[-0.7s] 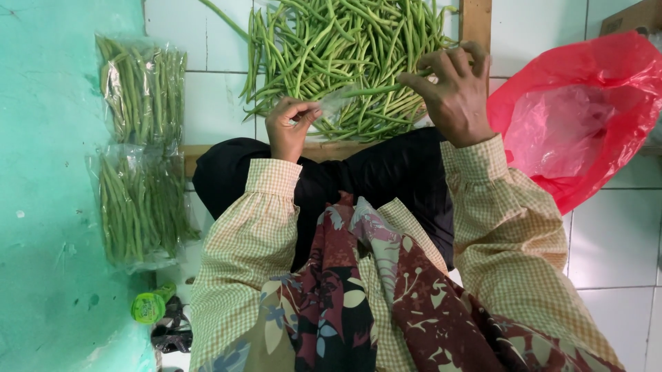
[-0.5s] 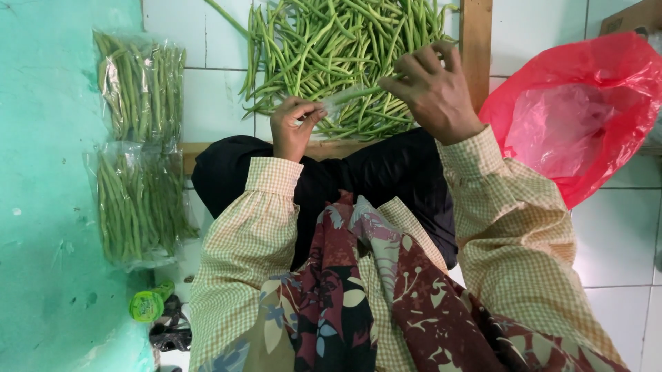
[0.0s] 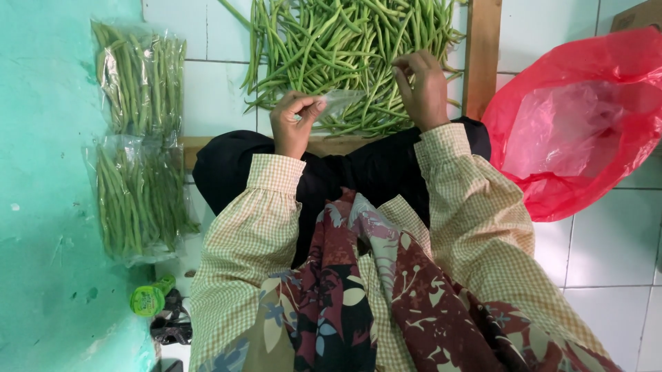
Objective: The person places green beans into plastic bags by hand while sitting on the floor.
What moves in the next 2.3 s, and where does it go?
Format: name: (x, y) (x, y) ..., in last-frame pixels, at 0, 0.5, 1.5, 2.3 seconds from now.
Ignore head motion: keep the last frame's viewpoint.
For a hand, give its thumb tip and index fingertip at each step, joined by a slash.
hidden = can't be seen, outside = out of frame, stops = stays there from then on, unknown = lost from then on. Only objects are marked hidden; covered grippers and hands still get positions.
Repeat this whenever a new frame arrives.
small clear plastic bag: (336, 102) (327, 90) (328, 93) (343, 105)
green bean: hidden hidden (419, 53) (333, 100)
left hand: (323, 102)/(322, 99) (312, 93)/(312, 90) (315, 95)/(314, 92) (328, 104)/(328, 100)
right hand: (394, 71)/(395, 68) (409, 99)/(411, 95) (434, 66)/(420, 68) (332, 118)/(331, 120)

